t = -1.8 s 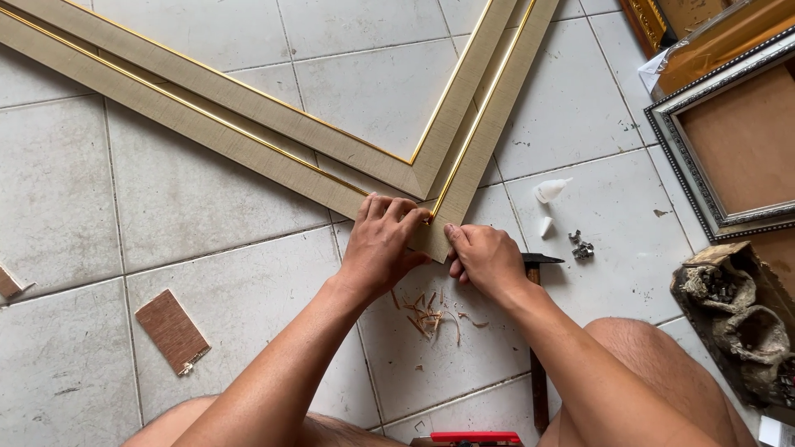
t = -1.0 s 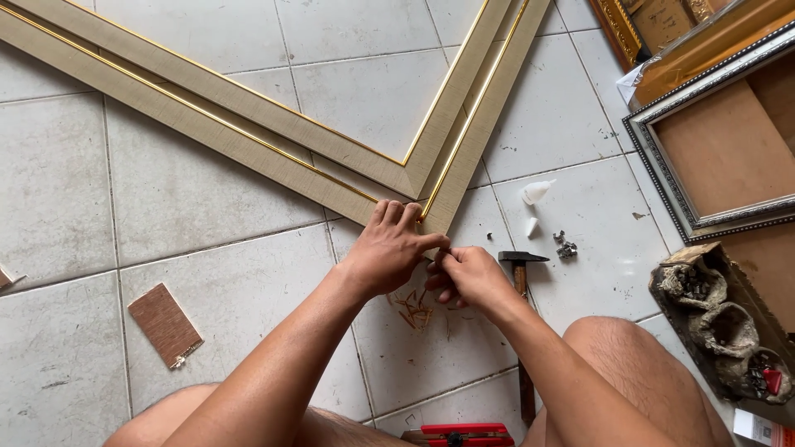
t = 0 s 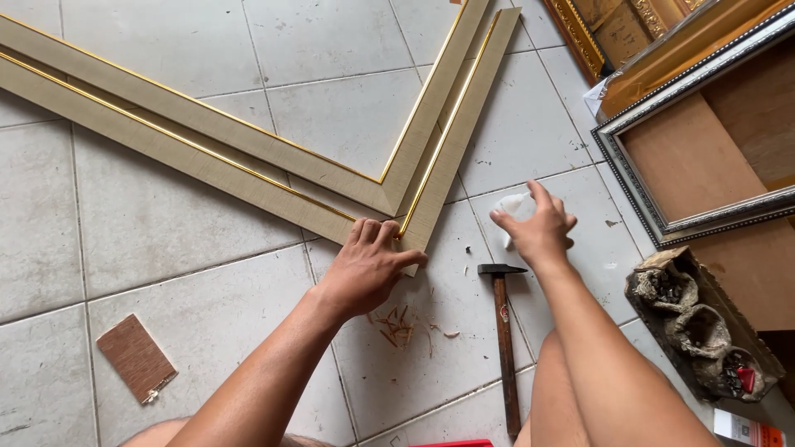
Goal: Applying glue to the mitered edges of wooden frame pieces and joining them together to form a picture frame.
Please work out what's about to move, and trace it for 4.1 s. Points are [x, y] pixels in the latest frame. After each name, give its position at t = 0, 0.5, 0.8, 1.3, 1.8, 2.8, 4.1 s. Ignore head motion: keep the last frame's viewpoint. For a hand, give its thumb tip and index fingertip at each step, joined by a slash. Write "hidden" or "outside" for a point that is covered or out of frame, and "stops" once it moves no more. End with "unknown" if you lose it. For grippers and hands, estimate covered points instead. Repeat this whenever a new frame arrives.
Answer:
small white glue bottle: [511, 205] [464, 307] [439, 293] [435, 293] [435, 293] [432, 290] [500, 215]
right hand: [497, 213]/[528, 184] [453, 315]/[449, 308] [430, 306]/[436, 304] [427, 305]/[439, 317] [424, 304]/[439, 315] [423, 301]/[440, 318] [492, 222]/[494, 211]

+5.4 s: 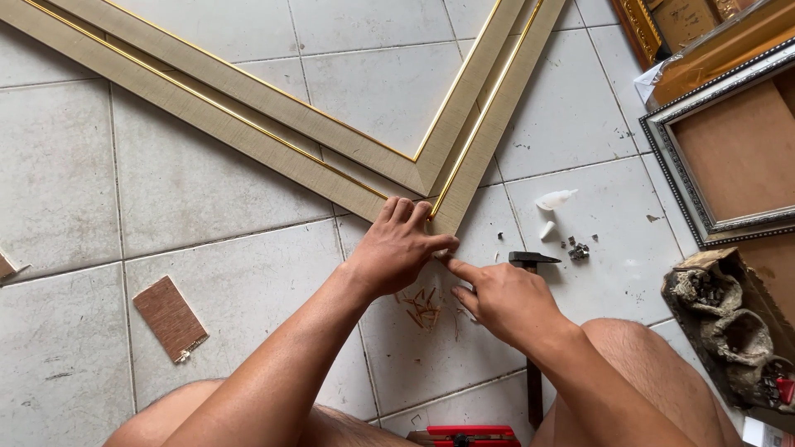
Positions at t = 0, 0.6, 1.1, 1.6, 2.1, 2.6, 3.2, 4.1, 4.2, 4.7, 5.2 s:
L-shaped beige frame half with gold trim: [306, 175] [306, 173] [305, 169] [309, 185] [296, 218] [281, 260] [275, 267] [245, 239] [245, 231] [270, 211] [275, 229]
left hand: [430, 256]/[450, 240] [432, 259]/[437, 261] [417, 252]/[415, 209] [436, 283]/[430, 227] [364, 322]/[303, 271] [355, 300]/[324, 275] [340, 302]/[293, 274] [355, 340]/[251, 294] [389, 363]/[313, 320] [413, 310]/[385, 296] [418, 311]/[394, 306]
right hand: [465, 288]/[453, 267] [464, 275]/[493, 302] [464, 264]/[479, 294] [505, 206]/[464, 216] [492, 242]/[474, 247] [461, 294]/[450, 288] [458, 295]/[447, 288] [421, 344]/[424, 322] [422, 344]/[426, 325] [407, 371]/[414, 339] [525, 251]/[525, 230]

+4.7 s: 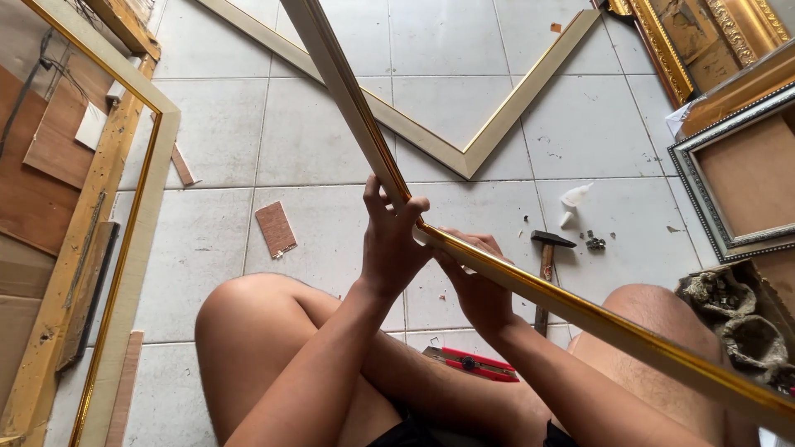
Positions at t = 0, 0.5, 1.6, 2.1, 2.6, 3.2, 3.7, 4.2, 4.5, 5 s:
L-shaped beige frame half with gold trim: [364, 129] [363, 146] [421, 119] [422, 118] [415, 122] stops
small white glue bottle: [573, 197] hidden [510, 211] [501, 216] [499, 216] stops
left hand: [445, 233]/[424, 203] [447, 231]/[429, 207] [463, 223]/[463, 198] stops
right hand: [432, 249]/[440, 229] [537, 203]/[535, 182] [498, 223]/[494, 220] [491, 230]/[489, 222] [486, 228]/[487, 219] stops

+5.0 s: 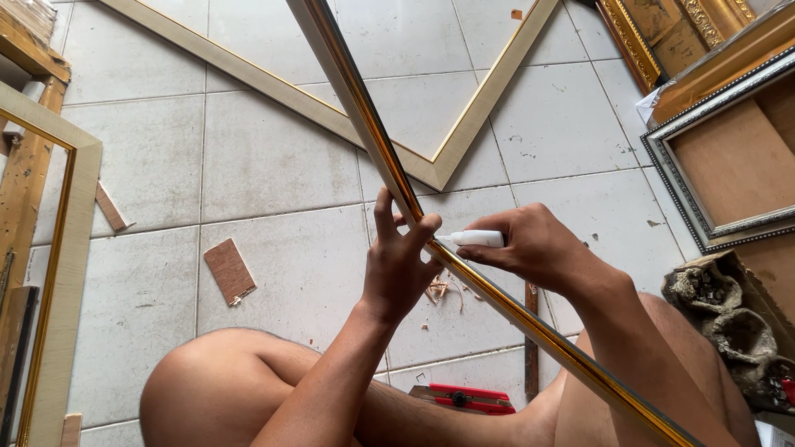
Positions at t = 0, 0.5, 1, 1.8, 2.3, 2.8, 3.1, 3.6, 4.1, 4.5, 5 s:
L-shaped beige frame half with gold trim: [376, 143] [375, 143] [372, 142] [368, 143] [366, 144] [340, 157] [325, 182] [321, 205] stops
small white glue bottle: [476, 238] [474, 237] [474, 237] [513, 199] [504, 205] [500, 222] [492, 221] [486, 224] [485, 225] [484, 226] [489, 219]
left hand: [442, 245]/[436, 223] [443, 244]/[435, 222] [444, 244]/[435, 221] [440, 245]/[436, 222] [442, 244]/[435, 222] [454, 243]/[435, 230] [459, 240]/[434, 234] [468, 236]/[433, 234] stops
right hand: [466, 255]/[463, 239] [462, 252]/[460, 242] [461, 254]/[460, 242] [506, 200]/[493, 210] [506, 202]/[491, 221] [486, 225]/[490, 243] [478, 227]/[485, 243] [468, 231]/[476, 242] [468, 233]/[478, 241] [469, 233]/[477, 243] [473, 222]/[482, 237]

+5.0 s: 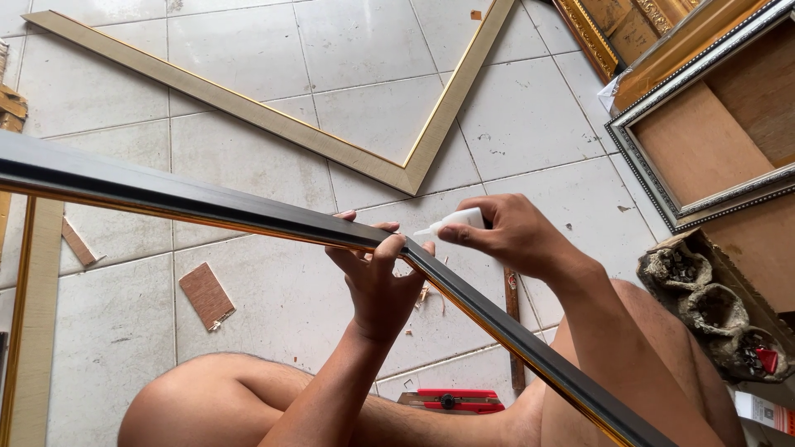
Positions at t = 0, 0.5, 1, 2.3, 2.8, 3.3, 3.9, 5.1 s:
L-shaped beige frame half with gold trim: [286, 222] [287, 222] [286, 222] [285, 223] [283, 223] [281, 218] [278, 216] [290, 196]
small white glue bottle: [458, 222] [453, 228] [452, 227] [451, 227] [535, 193] [517, 197] [522, 204] [522, 204]
left hand: [440, 241]/[404, 241] [441, 242]/[404, 243] [441, 242]/[404, 242] [439, 241]/[404, 242] [432, 237]/[400, 240] [427, 238]/[397, 239] [427, 240]/[395, 241] [408, 270]/[381, 238]
right hand: [442, 228]/[453, 241] [438, 236]/[451, 251] [437, 232]/[447, 246] [436, 231]/[446, 245] [519, 200]/[528, 188] [504, 196]/[518, 175] [516, 190]/[536, 150] [408, 319]/[400, 277]

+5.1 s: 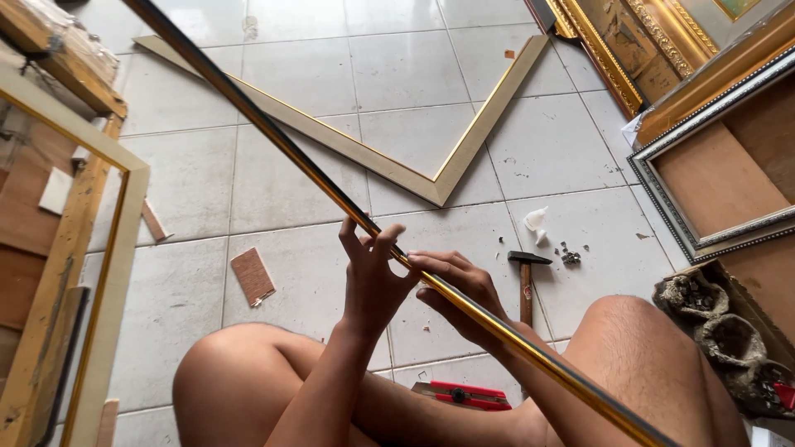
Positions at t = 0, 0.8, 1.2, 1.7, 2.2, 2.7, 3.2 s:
L-shaped beige frame half with gold trim: [325, 185] [324, 216] [363, 185] [405, 118] [390, 149] [392, 142] [460, 125]
L-shaped beige frame half with gold trim: [365, 156] [365, 156] [365, 156] [365, 156] [337, 160] [260, 137] [260, 137]
left hand: [419, 259]/[396, 225] [378, 263]/[360, 246] [405, 215]/[383, 207] [435, 209]/[428, 202] [415, 209]/[411, 191] [303, 153]/[286, 106] outside
right hand: [413, 294]/[409, 258] [472, 259]/[457, 243] [494, 226]/[475, 237] [540, 191]/[510, 187] [523, 195]/[500, 191] [545, 185]/[518, 188] [572, 181]/[542, 182]

